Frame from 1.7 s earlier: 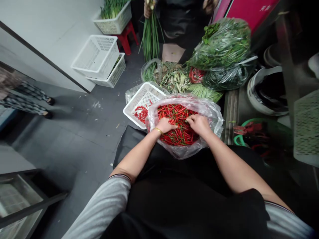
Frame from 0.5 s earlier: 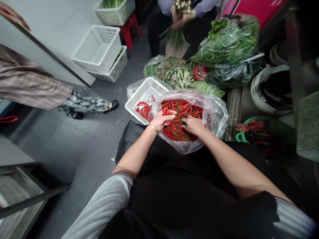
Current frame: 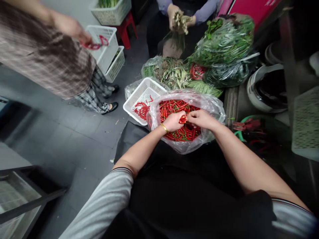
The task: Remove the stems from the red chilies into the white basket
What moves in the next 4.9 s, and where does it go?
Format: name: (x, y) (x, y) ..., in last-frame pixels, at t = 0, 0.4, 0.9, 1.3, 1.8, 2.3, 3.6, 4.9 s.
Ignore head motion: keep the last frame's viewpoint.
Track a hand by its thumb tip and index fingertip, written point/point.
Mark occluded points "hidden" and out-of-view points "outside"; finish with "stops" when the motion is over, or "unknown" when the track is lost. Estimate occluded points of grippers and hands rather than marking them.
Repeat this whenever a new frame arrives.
handful of red chilies: (182, 119) (166, 106) (173, 125) (172, 124) (177, 129) (185, 123) (169, 118) (172, 128)
left hand: (183, 123)/(184, 121) (180, 107)/(174, 108) (184, 122)/(180, 126) (182, 127)/(178, 127) (185, 135)/(177, 135) (184, 128)/(186, 125) (177, 123)/(174, 120) (180, 122)/(175, 123)
right hand: (185, 119)/(190, 123) (194, 113)/(192, 114) (185, 126)/(183, 126) (179, 135)/(179, 136) (190, 120)/(189, 121) (190, 124)/(193, 127) (184, 110)/(181, 111) (178, 132)/(176, 131)

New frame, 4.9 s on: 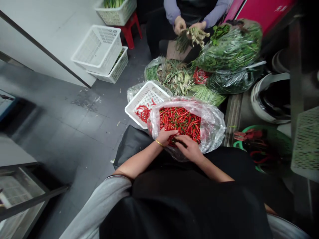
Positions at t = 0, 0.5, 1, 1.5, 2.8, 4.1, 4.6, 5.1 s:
handful of red chilies: (172, 137) (173, 133) (163, 122) (145, 109) hidden hidden hidden hidden
handful of red chilies: hidden hidden hidden hidden hidden (181, 128) (167, 119) (175, 125)
left hand: (180, 131)/(176, 131) (183, 139)/(177, 135) (173, 129)/(167, 124) (170, 112)/(170, 109) (172, 125)/(172, 129) (180, 131)/(180, 128) (170, 120)/(167, 122) (178, 127)/(174, 129)
right hand: (178, 141)/(176, 139) (184, 129)/(186, 131) (186, 126)/(188, 124) (172, 125)/(175, 120) (186, 134)/(184, 130) (185, 131)/(188, 132) (175, 131)/(175, 131) (179, 126)/(180, 129)

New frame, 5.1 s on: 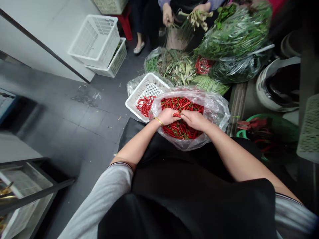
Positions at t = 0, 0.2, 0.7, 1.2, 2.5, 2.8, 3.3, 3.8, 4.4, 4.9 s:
handful of red chilies: (176, 115) (177, 117) (176, 117) (171, 114) (175, 113) (177, 113) (176, 115) (187, 115) (175, 111) (174, 109)
left hand: (180, 117)/(176, 119) (186, 126)/(181, 125) (180, 120)/(178, 121) (182, 116)/(176, 117) (179, 117)/(179, 117) (186, 118)/(184, 119) (181, 121)/(176, 119) (194, 113)/(188, 113) (189, 113)/(182, 114) (187, 110)/(183, 109)
right hand: (181, 116)/(182, 119) (187, 115)/(186, 121) (180, 119)/(180, 119) (184, 115)/(185, 117) (183, 131)/(184, 131) (190, 116)/(186, 121) (181, 117)/(181, 117) (188, 122)/(191, 123) (188, 110)/(186, 116) (182, 118)/(181, 126)

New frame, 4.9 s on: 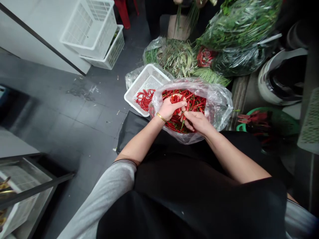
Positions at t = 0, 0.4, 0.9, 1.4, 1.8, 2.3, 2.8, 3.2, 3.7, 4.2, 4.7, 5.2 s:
handful of red chilies: (176, 101) (174, 100) (168, 109) (162, 101) (165, 104) (173, 105) (165, 98) (180, 107) (176, 109) (169, 105) (170, 113) (181, 123)
left hand: (190, 101)/(185, 101) (187, 98)/(181, 101) (174, 103)/(171, 104) (174, 100)/(166, 104) (175, 107)/(169, 106) (185, 106)/(181, 108) (179, 99)/(172, 102) (191, 110)/(183, 110) (181, 113)/(179, 113) (179, 101)/(175, 104) (181, 110)/(176, 111) (186, 131)/(184, 128)
right hand: (184, 110)/(183, 119) (181, 110)/(182, 119) (183, 119)/(189, 120) (196, 112)/(196, 113) (174, 116)/(176, 115) (177, 113)/(179, 118) (174, 126)/(171, 123) (186, 105)/(186, 112) (193, 114)/(193, 114) (183, 121)/(186, 120) (184, 123)/(186, 123) (184, 122)/(186, 129)

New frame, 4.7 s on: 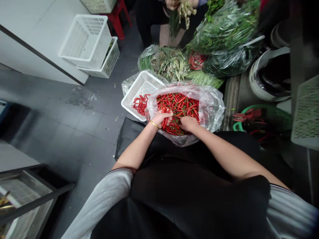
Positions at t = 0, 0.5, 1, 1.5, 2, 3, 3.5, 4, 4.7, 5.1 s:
handful of red chilies: (165, 117) (177, 126) (164, 112) (174, 114) (164, 111) (162, 108) (174, 110) (166, 111) (169, 109) (174, 111)
left hand: (175, 114)/(171, 114) (182, 134)/(180, 131) (171, 114)/(169, 113) (180, 121)/(178, 116) (174, 112)/(170, 110) (173, 108)/(168, 106) (185, 115)/(178, 111) (176, 111)/(169, 109) (179, 112)/(170, 109) (182, 119)/(177, 112)
right hand: (181, 126)/(182, 125) (179, 125)/(183, 131) (180, 112)/(180, 113) (183, 113)/(186, 116) (182, 113)/(178, 113) (178, 119)/(181, 118) (181, 109)/(181, 112) (181, 118)/(181, 117) (184, 116)/(186, 116) (179, 116)/(186, 117)

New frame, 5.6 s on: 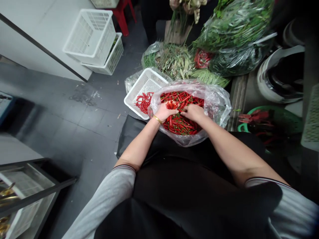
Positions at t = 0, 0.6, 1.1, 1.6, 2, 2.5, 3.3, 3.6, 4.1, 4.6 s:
handful of red chilies: (171, 106) (171, 103) (176, 110) (175, 106) (172, 104) (163, 91) (145, 100) hidden hidden hidden
few red chilies: hidden hidden hidden hidden hidden hidden (186, 110) (177, 107) (181, 115) (186, 108)
left hand: (180, 111)/(176, 105) (180, 109)/(174, 105) (187, 110)/(180, 109) (188, 112)/(183, 107) (182, 110)/(177, 102) (175, 93)/(169, 88) (189, 106)/(188, 108) (179, 106)/(177, 107) (185, 111)/(184, 113) (186, 110)/(187, 105)
right hand: (182, 113)/(186, 113) (184, 115)/(188, 115) (181, 117)/(185, 120) (182, 104)/(186, 109) (182, 128)/(184, 125) (184, 108)/(182, 103) (188, 110)/(190, 110) (190, 114)/(192, 114) (182, 108)/(186, 112) (192, 106)/(191, 111)

